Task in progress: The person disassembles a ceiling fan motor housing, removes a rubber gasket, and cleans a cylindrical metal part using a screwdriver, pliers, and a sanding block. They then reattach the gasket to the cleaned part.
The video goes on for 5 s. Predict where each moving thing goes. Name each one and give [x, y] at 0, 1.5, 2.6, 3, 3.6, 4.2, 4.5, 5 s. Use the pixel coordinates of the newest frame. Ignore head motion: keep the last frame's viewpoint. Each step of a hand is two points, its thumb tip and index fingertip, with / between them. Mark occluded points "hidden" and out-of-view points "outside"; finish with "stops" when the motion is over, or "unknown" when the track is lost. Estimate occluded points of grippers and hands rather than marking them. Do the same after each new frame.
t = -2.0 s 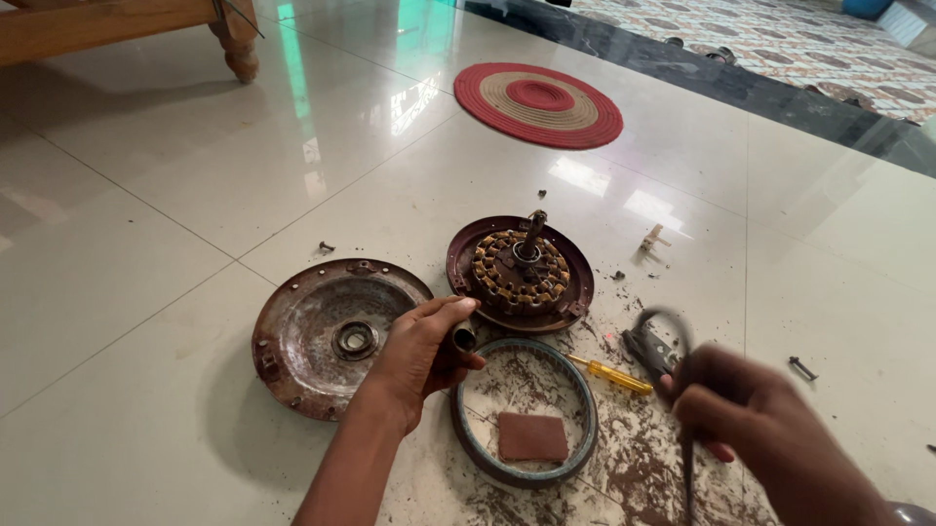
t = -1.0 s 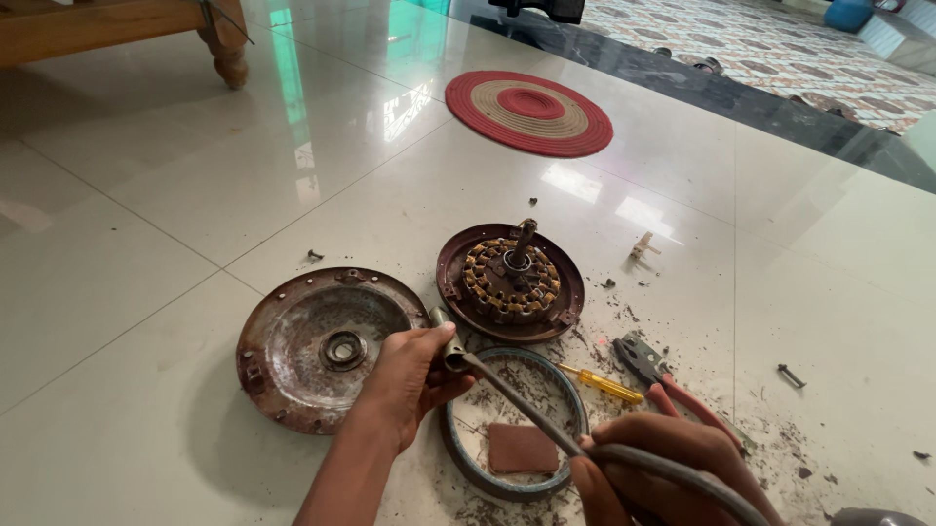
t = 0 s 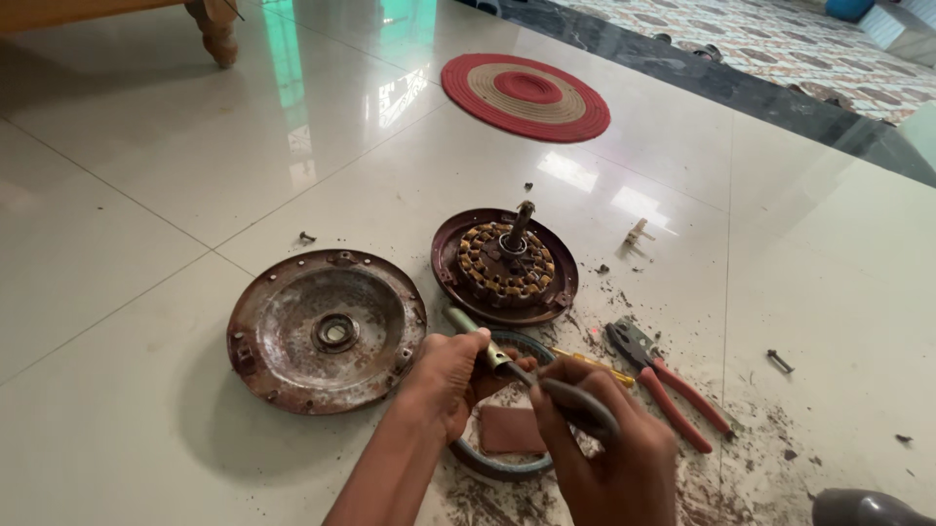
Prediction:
brass-coloured metal tube: [477, 338] [434, 333] [472, 352] [481, 346] [464, 365] [445, 338] [447, 312] [440, 300]
iron rod with looped handle: [541, 384] [506, 457] [530, 426] [530, 411] [530, 462] [511, 434] [512, 347] [548, 320]
left hand: [484, 331]/[493, 344] [416, 301]/[445, 326] [421, 290]/[463, 329] [433, 298]/[471, 316] [417, 297]/[447, 326] [403, 298]/[442, 309] [402, 289]/[444, 298] [407, 284]/[457, 289]
right hand: [540, 405]/[546, 398] [513, 468]/[519, 468] [550, 450]/[543, 433] [550, 437]/[544, 420] [534, 463]/[528, 447] [519, 436]/[520, 424] [526, 358]/[524, 342] [566, 330]/[566, 320]

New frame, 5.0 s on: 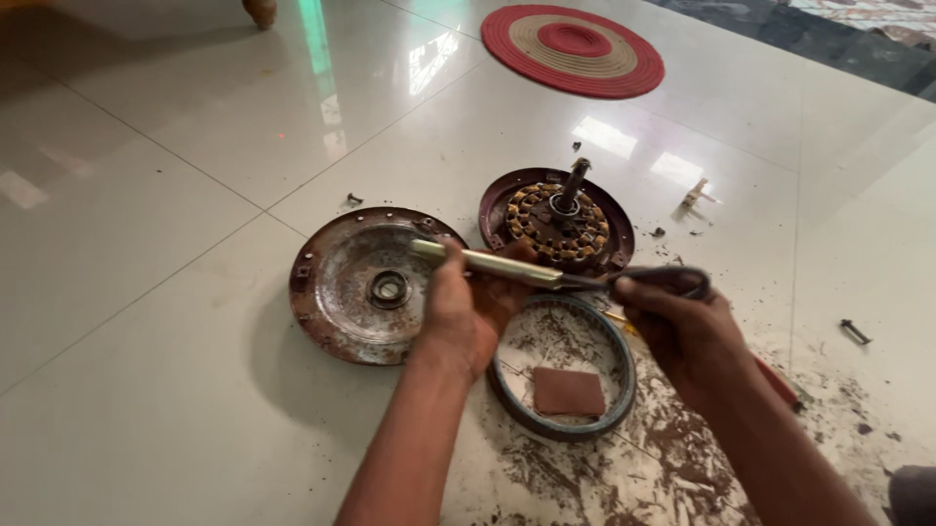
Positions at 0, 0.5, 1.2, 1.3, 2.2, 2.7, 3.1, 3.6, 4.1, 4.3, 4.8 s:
brass-coloured metal tube: [487, 263] [490, 276] [504, 258] [504, 266] [521, 276] [469, 254] [526, 266] [576, 269] [574, 286] [571, 276] [569, 294]
iron rod with looped handle: [603, 282] [594, 243] [638, 222] [582, 249] [638, 270] [693, 298] [666, 313] stops
left hand: [453, 246]/[504, 251] [460, 254]/[500, 265] [473, 248]/[519, 255] [480, 252]/[525, 259] [496, 262]/[531, 264] [449, 231]/[456, 247] [494, 254]/[508, 272] [532, 268]/[548, 280] [487, 362]/[473, 394] [525, 403]/[499, 431] [514, 418]/[484, 437]
right hand: [619, 294]/[618, 285] [640, 211]/[639, 216] [669, 189]/[656, 202] [642, 203]/[633, 216] [702, 245]/[690, 250] [770, 306]/[756, 312] [589, 374]/[628, 280] [594, 259]/[592, 259] [586, 270]/[592, 250] [580, 268]/[596, 250] [579, 271]/[608, 240]

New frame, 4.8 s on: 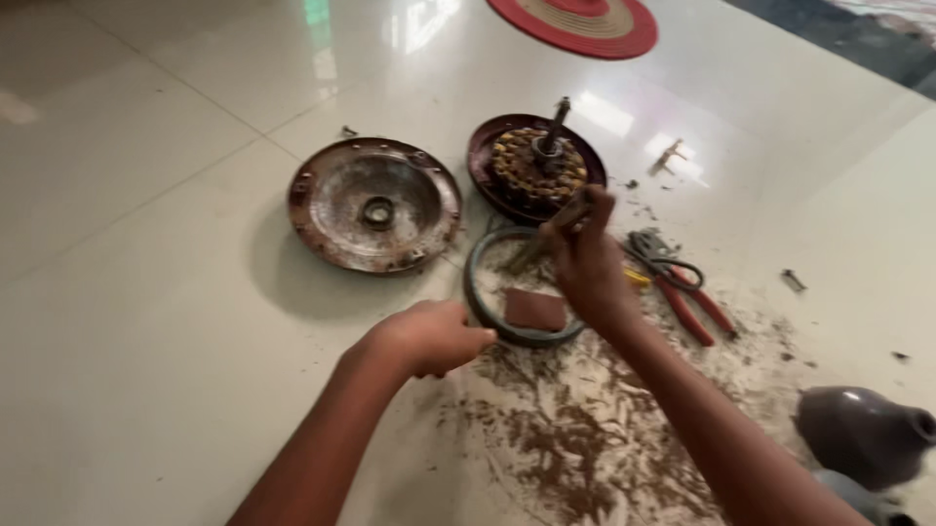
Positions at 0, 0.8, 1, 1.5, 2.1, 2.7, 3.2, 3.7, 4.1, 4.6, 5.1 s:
brass-coloured metal tube: [547, 234] [552, 231] [550, 232] [519, 240] [542, 227] [533, 215] [635, 219] [686, 242] [716, 228] [672, 218] [534, 264]
brown sandpaper piece: [535, 310] [535, 310] [535, 310] [535, 310] [535, 310] [535, 310] [535, 310] [522, 298] [608, 260] [682, 228] [563, 253]
left hand: [490, 343]/[461, 362] [494, 353]/[470, 360] [492, 347]/[468, 305] [489, 313]/[474, 280] [492, 309]/[472, 276] [499, 306]/[476, 281] [513, 344]/[486, 305] [499, 353]/[492, 319] [497, 362]/[492, 322] [501, 368]/[494, 334] [486, 339]/[497, 326]
right hand: [558, 215]/[586, 186] [554, 222]/[580, 200] [548, 226]/[575, 203] [527, 254]/[540, 237] [562, 258]/[562, 235] [557, 234]/[549, 223] [649, 253]/[649, 249] [526, 324]/[524, 290] [698, 234]/[711, 225] [676, 248]/[685, 244] [559, 287]/[555, 278]

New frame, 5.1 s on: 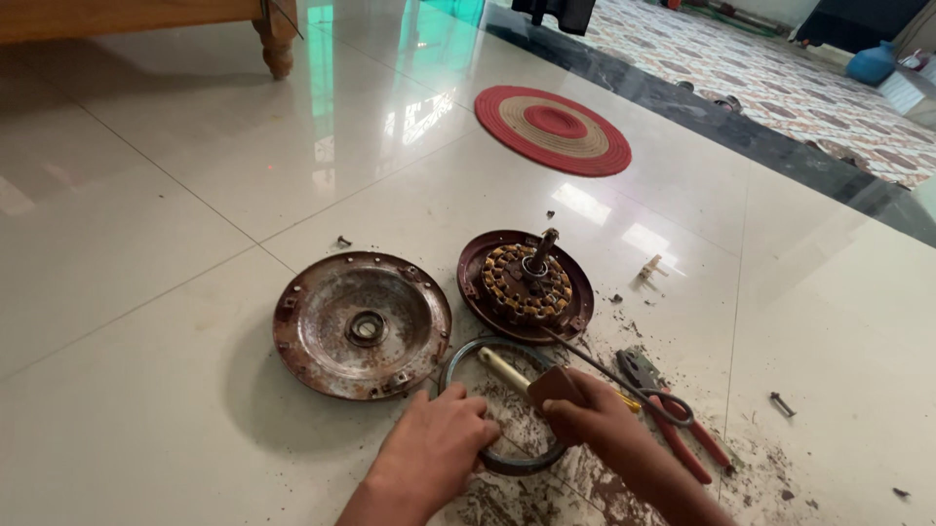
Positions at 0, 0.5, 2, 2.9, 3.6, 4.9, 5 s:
brass-coloured metal tube: [524, 384] [541, 452] [476, 429] [465, 434] [461, 400] [455, 395] [450, 397]
brown sandpaper piece: [554, 392] [542, 428] hidden hidden hidden hidden hidden
grey metal ring: [505, 405] [479, 424] stops
left hand: [472, 462]/[484, 446] [497, 447]/[500, 432] [448, 451]/[447, 442] [433, 442]/[435, 429] [434, 408]/[436, 385] [417, 419]/[414, 417] [420, 410]/[413, 407]
right hand: [548, 405]/[544, 393] [547, 423]/[522, 440] [482, 451]/[482, 400] [484, 438]/[487, 393] [473, 410]/[472, 362] [451, 405]/[447, 365] [470, 398]/[469, 362]

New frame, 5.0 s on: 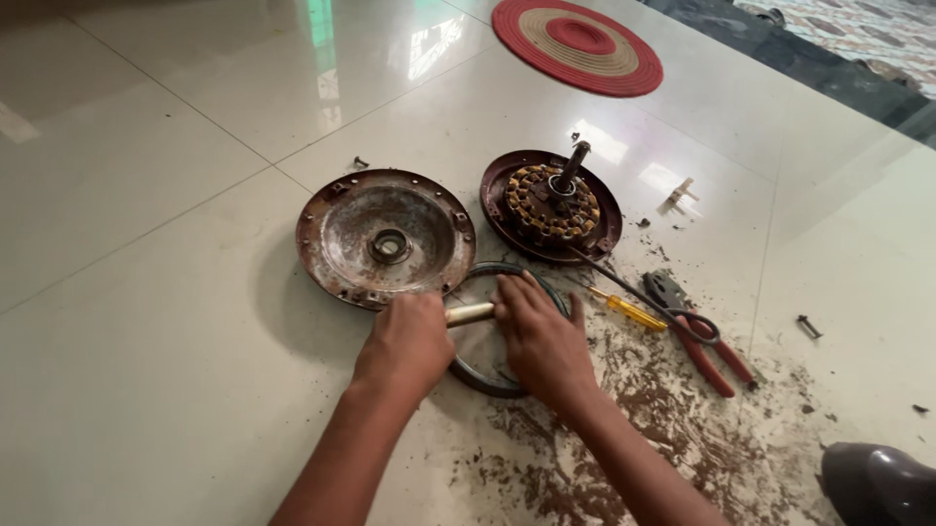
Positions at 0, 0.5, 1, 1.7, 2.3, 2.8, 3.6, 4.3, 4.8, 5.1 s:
brass-coloured metal tube: [471, 313] [467, 315] [469, 312] [470, 300] [481, 305] [481, 302] [484, 301] [488, 317] [492, 319] hidden
brown sandpaper piece: hidden hidden hidden [550, 310] [531, 329] stops
dark cone-shaped fan canopy: hidden hidden hidden hidden hidden hidden [693, 470] [693, 414] [548, 264] [491, 260]
left hand: [439, 329]/[432, 327] [458, 321]/[432, 320] [456, 320]/[436, 321] [442, 309]/[419, 323] [441, 330]/[436, 320] [439, 328]/[436, 319] [455, 319]/[438, 313] [465, 297]/[436, 305] [497, 258]/[472, 299] [520, 297]/[438, 231]
right hand: [488, 319]/[486, 285] [482, 321]/[487, 286] [484, 333]/[481, 286] [573, 298]/[566, 280] [823, 463]/[836, 469] unknown

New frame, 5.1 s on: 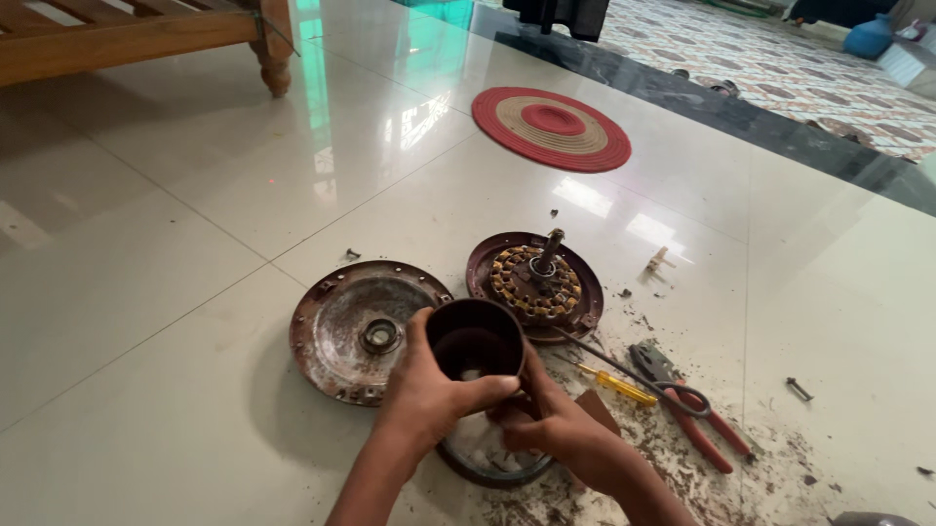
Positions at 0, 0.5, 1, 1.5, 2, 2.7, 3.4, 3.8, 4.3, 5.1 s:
dark cone-shaped fan canopy: [475, 348] [464, 363] [475, 376] [471, 362] [472, 336] [484, 336] [490, 351] [488, 359] [494, 350] [503, 354]
left hand: [508, 379]/[427, 314] [421, 363]/[432, 320] [434, 372]/[444, 327] [423, 361]/[432, 330] [426, 339]/[434, 297] [442, 331]/[449, 297] [443, 346]/[454, 316] [444, 337]/[454, 309] [452, 336]/[462, 314] [461, 333]/[463, 321]
right hand: [504, 430]/[506, 322] [493, 334]/[469, 312] [526, 311]/[480, 294] [504, 319]/[481, 303] [542, 395]/[535, 373] [474, 375]/[487, 370] [472, 374]/[465, 367] [610, 319]/[617, 324] [484, 369]/[480, 363] [504, 360]/[522, 379]

